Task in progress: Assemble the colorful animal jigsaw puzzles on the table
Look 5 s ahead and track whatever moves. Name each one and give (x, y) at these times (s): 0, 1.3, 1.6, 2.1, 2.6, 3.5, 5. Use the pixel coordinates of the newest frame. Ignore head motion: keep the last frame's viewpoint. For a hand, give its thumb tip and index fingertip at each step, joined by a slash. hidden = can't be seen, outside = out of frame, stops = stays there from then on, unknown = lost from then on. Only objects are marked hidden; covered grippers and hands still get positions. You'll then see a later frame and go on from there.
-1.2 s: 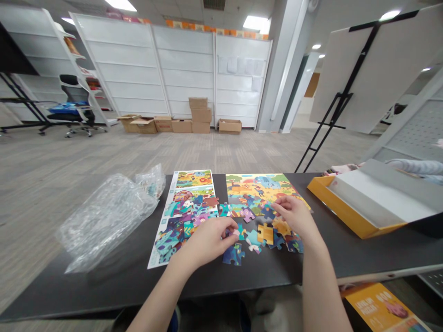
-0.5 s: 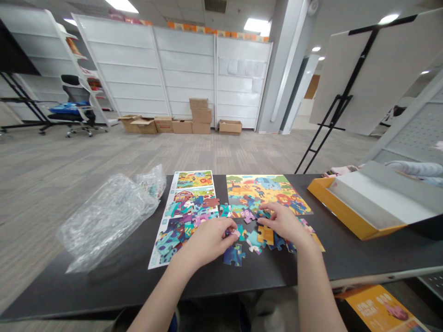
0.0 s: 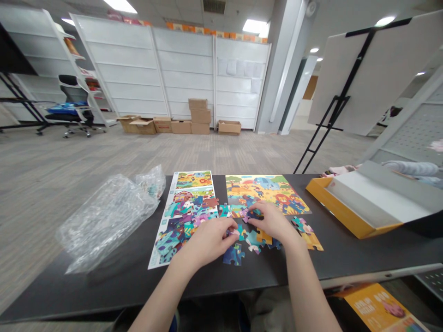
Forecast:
yellow puzzle piece: (264, 238) (262, 233) (261, 231) (229, 222) hidden hidden hidden
green puzzle piece: hidden hidden hidden hidden (257, 214) (252, 214) (244, 211)
left hand: (238, 234)/(239, 234) (236, 233)/(234, 232) (235, 234)/(233, 232) (228, 226)/(228, 226) (228, 225)/(230, 225) (230, 228)/(231, 230) (231, 229)/(231, 232)
right hand: (251, 219)/(249, 213) (263, 234)/(262, 225) (259, 229)/(265, 227) (238, 223)/(239, 226) (263, 216)/(264, 217) (257, 217)/(257, 218) (251, 213)/(246, 211)

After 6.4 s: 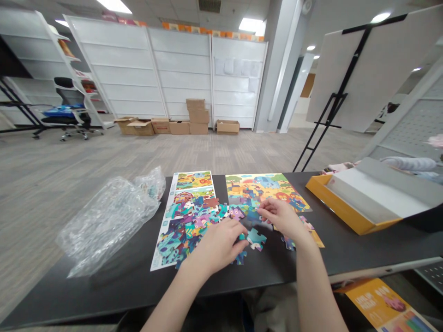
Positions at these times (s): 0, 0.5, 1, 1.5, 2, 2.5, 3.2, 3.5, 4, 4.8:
red and teal puzzle piece: hidden hidden hidden (287, 212) (257, 210) (241, 211) (280, 216) (277, 217) (283, 212) (280, 210)
left hand: (246, 241)/(246, 237) (262, 260)/(256, 249) (261, 259)/(255, 247) (255, 251)/(251, 244) (249, 230)/(244, 212) (242, 222)/(237, 221) (233, 216)/(231, 216) (233, 217)/(230, 214) (235, 219)/(233, 215) (236, 220)/(236, 217)
right hand: (256, 210)/(261, 211) (264, 215)/(261, 212) (277, 229)/(273, 219) (288, 212)/(282, 210) (260, 204)/(260, 200) (246, 209)/(247, 206) (285, 208)/(286, 211) (282, 211)/(282, 214) (279, 210)/(278, 207) (275, 210)/(272, 207)

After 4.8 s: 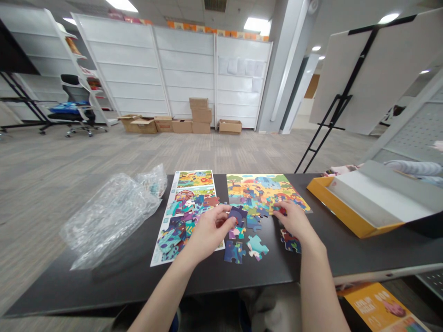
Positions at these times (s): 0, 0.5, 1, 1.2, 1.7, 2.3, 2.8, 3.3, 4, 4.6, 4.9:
dark purple puzzle piece: (237, 215) (240, 218) (248, 220) (251, 222) (271, 224) (271, 225) (271, 225) hidden hidden hidden hidden
navy patterned puzzle piece: (291, 243) (291, 243) (291, 243) (291, 243) (291, 243) (291, 243) (291, 243) (295, 245) (296, 259) (287, 257) (287, 257)
turquoise and pink puzzle piece: (303, 225) (303, 225) (303, 225) (303, 225) (303, 225) (303, 225) (303, 225) (301, 222) (312, 219) hidden hidden
left hand: (237, 219)/(236, 216) (241, 220)/(238, 213) (244, 224)/(244, 216) (248, 226)/(248, 218) (241, 222)/(241, 213) (242, 221)/(243, 215) (271, 240)/(272, 233) (296, 258)/(293, 240) (293, 267)/(293, 254) (284, 263)/(285, 255) (287, 265)/(284, 255)
right hand: (275, 211)/(273, 207) (275, 200)/(272, 198) (259, 215)/(259, 216) (257, 216)/(257, 213) (277, 219)/(280, 220) (284, 223)/(284, 219) (307, 218)/(305, 219) (299, 227)/(302, 223) (307, 222)/(307, 217) (295, 243)/(288, 230) (293, 242)/(288, 227)

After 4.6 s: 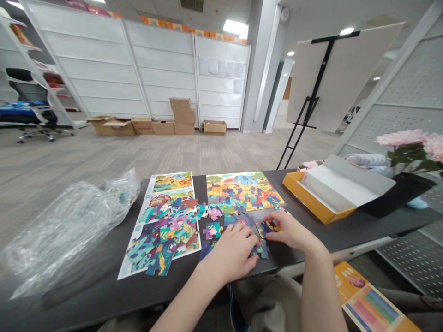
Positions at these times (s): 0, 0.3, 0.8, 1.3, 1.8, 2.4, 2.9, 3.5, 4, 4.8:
dark blue puzzle piece: (265, 228) (264, 227) (272, 217) (267, 216) hidden hidden hidden hidden hidden hidden
golden yellow puzzle piece: hidden hidden (265, 227) (265, 227) (266, 225) (261, 224) (259, 225) (264, 226) (258, 222) hidden
left hand: (258, 256)/(258, 248) (260, 257)/(258, 248) (258, 248)/(255, 244) (261, 251)/(258, 246) (260, 255)/(257, 246) (259, 255)/(257, 247) (259, 256)/(257, 246) (257, 243)/(253, 236) (254, 226)/(255, 228) (247, 231)/(248, 229)
right hand: (269, 236)/(264, 224) (268, 235)/(264, 221) (274, 212)/(277, 213) (271, 212)/(272, 213) (267, 233)/(264, 222) (263, 232)/(266, 223) (265, 234)/(266, 225) (271, 233)/(270, 227) (262, 221)/(261, 227) (268, 222)/(271, 223)

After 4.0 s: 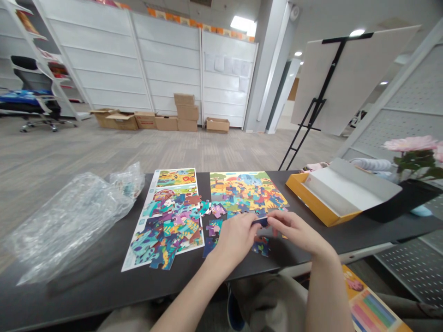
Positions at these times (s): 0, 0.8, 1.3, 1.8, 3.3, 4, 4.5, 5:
orange-yellow edge puzzle piece: (287, 233) (287, 233) (287, 230) (292, 219) hidden hidden hidden hidden
left hand: (258, 225)/(259, 227) (252, 230)/(252, 228) (251, 234)/(250, 233) (248, 232)/(247, 232) (231, 226)/(231, 227) (161, 213)/(161, 211) (197, 239)/(191, 223) (196, 238)/(198, 225)
right hand: (267, 221)/(266, 227) (272, 222)/(274, 224) (287, 238)/(287, 226) (292, 222)/(294, 220) (285, 231)/(288, 227) (276, 210)/(281, 208) (233, 195)/(236, 197) (231, 204)/(233, 207)

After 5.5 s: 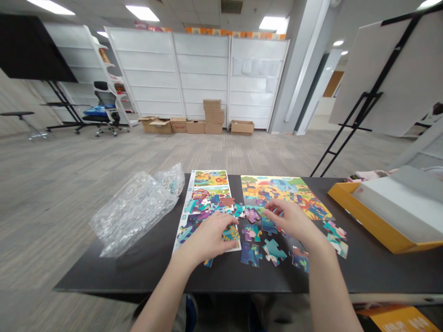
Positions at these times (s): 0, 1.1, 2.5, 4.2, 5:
puzzle reference poster: (208, 208) (208, 208) (208, 208) hidden (208, 192)
reddish brown puzzle piece: (226, 202) (227, 202) (229, 237) stops
left hand: (236, 244)/(238, 227) (239, 229)/(242, 214) (217, 237)/(212, 215) (228, 229)/(223, 209) unknown
right hand: (265, 211)/(266, 213) (254, 229)/(265, 233) (249, 218)/(249, 222) unknown

